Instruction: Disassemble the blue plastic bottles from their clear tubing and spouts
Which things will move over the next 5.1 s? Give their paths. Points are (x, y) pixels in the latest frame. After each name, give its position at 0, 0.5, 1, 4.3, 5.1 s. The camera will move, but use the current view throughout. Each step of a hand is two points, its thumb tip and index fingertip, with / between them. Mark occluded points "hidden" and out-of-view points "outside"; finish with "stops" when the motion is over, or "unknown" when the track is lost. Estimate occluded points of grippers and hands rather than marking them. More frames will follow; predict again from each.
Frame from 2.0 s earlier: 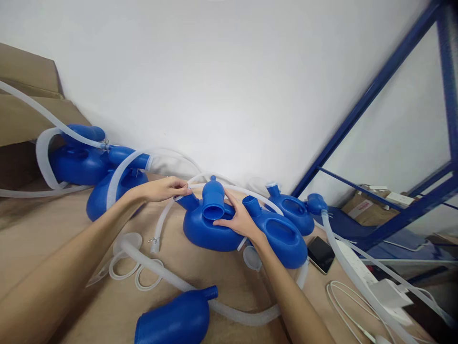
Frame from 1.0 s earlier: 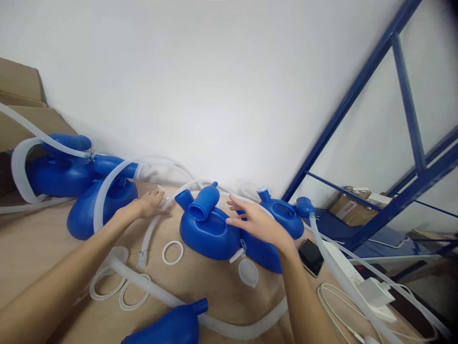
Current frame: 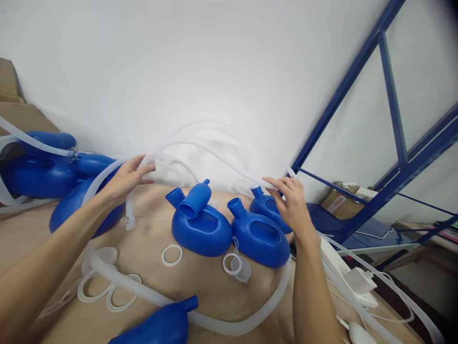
clear corrugated tube: (208, 150) (230, 176) (239, 186) (293, 220) (293, 220)
clear corrugated tube: (335, 275) (335, 275) (335, 275) (408, 297) (406, 297)
white plastic ring: (255, 186) hidden hidden (251, 195) (254, 192)
left hand: (160, 165)/(158, 160) (172, 182)/(167, 180) (161, 166)/(161, 165) (257, 190)/(247, 191) (250, 194)/(251, 192)
right hand: (270, 188)/(263, 178) (308, 195)/(302, 188) (299, 196)/(294, 187) (297, 215)/(294, 216) (301, 218)/(298, 219)

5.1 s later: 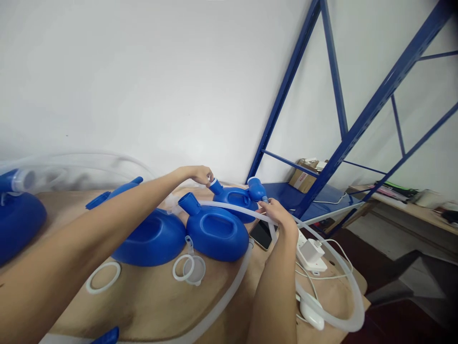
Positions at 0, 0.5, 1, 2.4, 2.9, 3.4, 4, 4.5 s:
clear corrugated tube: (339, 260) (341, 261) (338, 259) (335, 265) (345, 270) (353, 274) (342, 265) (342, 265)
white plastic ring: (213, 183) (208, 186) (209, 188) (74, 259) (79, 285) stops
left hand: (206, 186)/(210, 183) (209, 183)/(210, 183) (212, 189)/(209, 189) (62, 291)/(47, 284) (134, 284)/(128, 269) (262, 182)/(251, 175) (259, 181)/(253, 177) (237, 172)/(232, 177)
right hand: (258, 201)/(257, 203) (258, 202)/(258, 204) (259, 201)/(261, 203) (270, 197)/(266, 201) (270, 200)/(268, 198) (265, 206)/(259, 197) (245, 198)/(253, 189) (244, 201)/(254, 184)

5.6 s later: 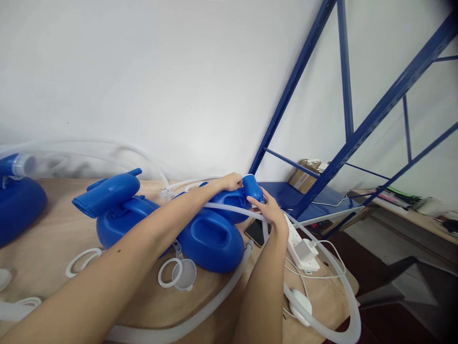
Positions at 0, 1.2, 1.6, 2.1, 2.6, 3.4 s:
translucent round lid with tab: hidden hidden hidden (94, 233) (62, 257) (62, 257)
left hand: (237, 189)/(238, 190) (235, 187)/(239, 189) (229, 174)/(232, 174) (92, 174)/(95, 183) (146, 210)/(142, 204) (246, 169)/(241, 175)

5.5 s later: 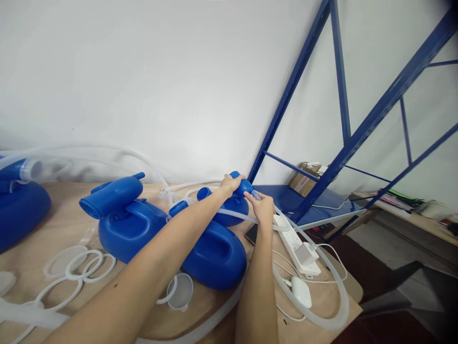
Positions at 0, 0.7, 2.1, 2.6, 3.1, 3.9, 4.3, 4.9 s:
blue plastic bottle with spout: (132, 227) (132, 227) (132, 227) (132, 227) (123, 233) (132, 228) (132, 216) (132, 216)
blue plastic bottle without spout: (216, 255) (216, 255) (216, 255) (216, 255) (197, 241) (189, 222) stops
blue plastic bottle with spout: (230, 209) (234, 208) (226, 194) stops
clear corrugated tube: (330, 268) (327, 262) (216, 207) stops
right hand: (244, 190)/(248, 195) (242, 199)/(251, 205) (204, 197)/(207, 183) (183, 222)/(188, 195) (180, 215)/(185, 186) (170, 212)/(171, 197) unknown

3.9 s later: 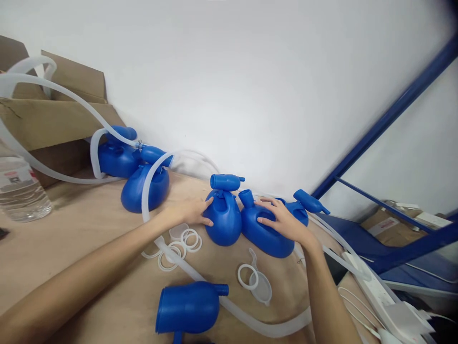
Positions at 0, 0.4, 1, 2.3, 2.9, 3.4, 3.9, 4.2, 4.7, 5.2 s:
blue plastic bottle with spout: (223, 219) (220, 207) stops
blue plastic bottle with spout: (145, 188) (145, 188) (150, 188) (158, 204) (159, 205) (160, 203) (160, 204) stops
translucent plastic cap: hidden hidden hidden (178, 165) (181, 166) (182, 165) (184, 167) (186, 169) (189, 171) (194, 190)
left hand: (213, 226)/(213, 196) (176, 237)/(188, 215) (147, 161)/(145, 146) (160, 172)/(155, 157) (162, 173)/(158, 159) (163, 173)/(157, 158) (170, 175)/(167, 153) (175, 171)/(166, 157) (176, 171)/(168, 159) (176, 172)/(170, 158)

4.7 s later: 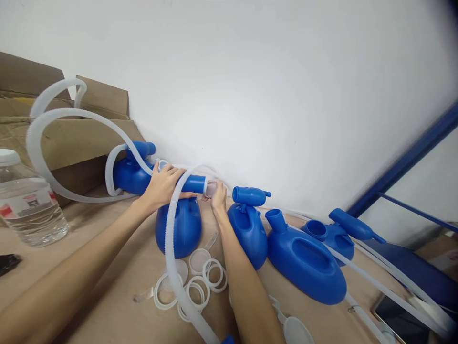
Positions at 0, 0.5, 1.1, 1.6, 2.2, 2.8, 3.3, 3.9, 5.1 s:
clear corrugated tube: (64, 112) (64, 112) (64, 112) (64, 112) (64, 112) (64, 115) (63, 113) (66, 113) (61, 132)
translucent plastic cap: (210, 189) (221, 216) (232, 275) stops
small translucent ring: (205, 184) (205, 184) (208, 185) (216, 223) (211, 257) stops
left hand: (196, 189)/(187, 175) (196, 190)/(188, 174) (195, 190)/(188, 174) (195, 190)/(188, 174) (191, 194)/(189, 169) (171, 170)/(168, 176) (164, 170)/(166, 173) (173, 184)/(177, 171) (173, 186)/(166, 185)
right hand: (211, 180)/(203, 184) (210, 189)/(213, 192) (206, 178)/(206, 174) (208, 215)/(210, 214) (206, 211)/(211, 188) (191, 191)/(193, 174) (191, 191)/(194, 174) (191, 190)/(194, 174) (202, 198)/(206, 179)

